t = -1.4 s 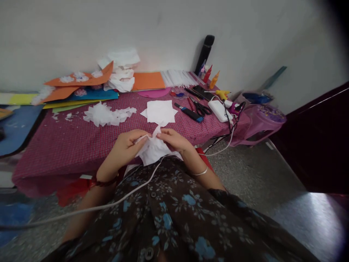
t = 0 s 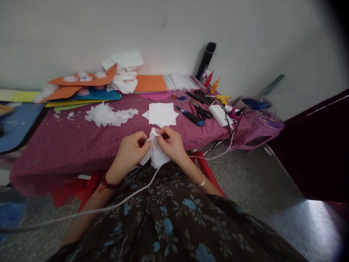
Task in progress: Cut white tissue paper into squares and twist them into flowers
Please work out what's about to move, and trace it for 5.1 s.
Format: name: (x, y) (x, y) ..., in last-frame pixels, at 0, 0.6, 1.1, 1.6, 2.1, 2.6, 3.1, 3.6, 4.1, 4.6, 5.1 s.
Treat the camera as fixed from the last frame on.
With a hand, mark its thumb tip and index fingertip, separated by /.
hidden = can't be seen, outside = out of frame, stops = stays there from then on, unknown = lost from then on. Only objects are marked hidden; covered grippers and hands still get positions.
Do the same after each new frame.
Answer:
white tissue sheet: (155, 149) (155, 147) (154, 143) (160, 144) (158, 148) (150, 130) (151, 136) (153, 144) (156, 146) stops
left hand: (150, 141)/(147, 145) (148, 132)/(146, 139) (146, 124)/(148, 133) (154, 138)/(151, 143) (159, 129)/(158, 135) (152, 138)/(151, 142) (154, 143)/(149, 145) (148, 136)/(146, 143) (151, 139)/(151, 137) (148, 133)/(145, 141) (150, 129)/(153, 127)
right hand: (157, 137)/(159, 139) (158, 134)/(160, 138) (161, 133)/(164, 136) (165, 128)/(168, 130) (160, 136)/(162, 138) (158, 143)/(157, 129) (159, 135)/(159, 139) (158, 137)/(156, 138) (159, 135)/(158, 134) (156, 136)/(156, 139) (160, 133)/(161, 136)

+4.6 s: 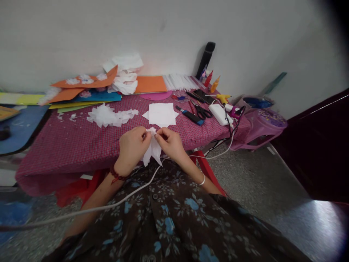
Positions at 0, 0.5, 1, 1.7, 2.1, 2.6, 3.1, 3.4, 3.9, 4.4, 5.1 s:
left hand: (148, 133)/(145, 141) (149, 128)/(152, 127) (152, 136)/(154, 128) (155, 135)/(153, 139) (150, 133)/(148, 137) (147, 138)/(151, 131) (154, 138)/(153, 141) stops
right hand: (155, 135)/(156, 139) (160, 133)/(161, 135) (156, 134)/(159, 135) (157, 136)/(158, 136) (157, 135)/(159, 135) (156, 137)/(159, 138) (156, 140)/(155, 140) (156, 140)/(152, 138) (156, 140)/(149, 137) stops

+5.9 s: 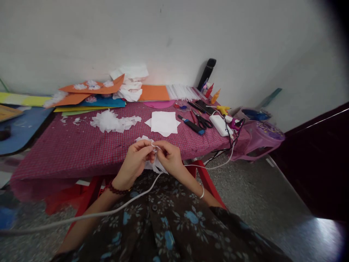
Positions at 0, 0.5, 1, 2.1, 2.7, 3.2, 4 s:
white tissue sheet: (154, 160) (154, 161) (154, 160) (158, 154) (156, 154) (156, 149) (157, 142)
left hand: (156, 148)/(154, 149) (154, 148)/(152, 149) (155, 149)/(156, 151) (152, 151)/(149, 152) (161, 151)/(157, 160) (153, 145)/(153, 142) (164, 151)/(158, 143)
right hand: (158, 150)/(150, 146) (158, 150)/(151, 147) (155, 150)/(155, 147) (168, 139)/(169, 143) (162, 142)/(163, 145) (168, 135)/(165, 140) (158, 144)/(160, 145)

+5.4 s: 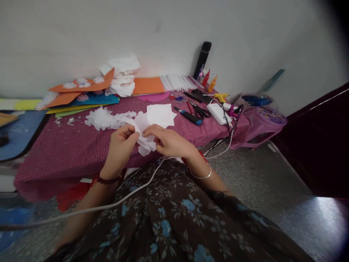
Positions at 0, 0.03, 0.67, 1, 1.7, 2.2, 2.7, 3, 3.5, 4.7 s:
white tissue sheet: (144, 135) (143, 133) (148, 138) (142, 141) (146, 140) (147, 142) (153, 139) (149, 137) (141, 141) hidden
thin translucent tissue ply: hidden hidden hidden hidden hidden hidden hidden hidden (162, 136) (170, 103)
left hand: (141, 134)/(138, 134) (140, 131)/(136, 127) (139, 134)/(142, 127) (133, 137)/(134, 132) (124, 123)/(131, 131) (150, 134)/(152, 132) (152, 147)/(150, 151) (153, 150)/(149, 156) (136, 136)/(132, 137) unknown
right hand: (160, 144)/(143, 139) (158, 142)/(144, 138) (149, 131)/(150, 130) (156, 138)/(155, 136) (166, 140)/(158, 147) (164, 143)/(161, 140) (154, 135)/(152, 125) (154, 136)/(151, 136) (160, 123)/(166, 131) (165, 88)/(167, 93)

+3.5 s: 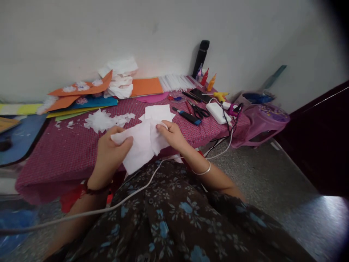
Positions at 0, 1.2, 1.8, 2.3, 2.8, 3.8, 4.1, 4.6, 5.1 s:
white tissue sheet: (137, 144) hidden (75, 143) (90, 137) (139, 122) (128, 142) (131, 132) (133, 136) (139, 133)
thin translucent tissue ply: (159, 138) (166, 104) (125, 99) (133, 106) stops
right hand: (157, 125)/(163, 133) (162, 89)/(164, 94) (130, 92)/(131, 96) (114, 100)/(113, 103) (145, 113)/(146, 112) (131, 135)/(136, 136) (135, 136)/(139, 137) (141, 135)/(144, 136) (139, 138)/(143, 138)

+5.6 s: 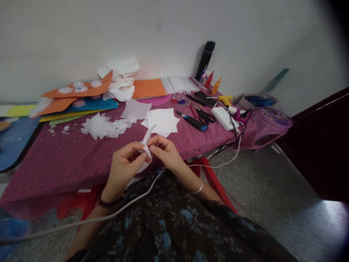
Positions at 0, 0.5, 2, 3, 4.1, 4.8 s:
white tissue sheet: (146, 148) (146, 151) (143, 164) (153, 151) (153, 160) (157, 159)
left hand: (148, 154)/(147, 153) (148, 151)/(148, 153) (143, 160)/(144, 164) (130, 155)/(130, 153) (150, 150)/(151, 146) (148, 153)/(146, 157)
right hand: (147, 148)/(148, 147) (146, 149)/(148, 147) (143, 160)/(149, 158) (172, 138)/(173, 138) (150, 160)/(155, 149) (156, 149)/(161, 148)

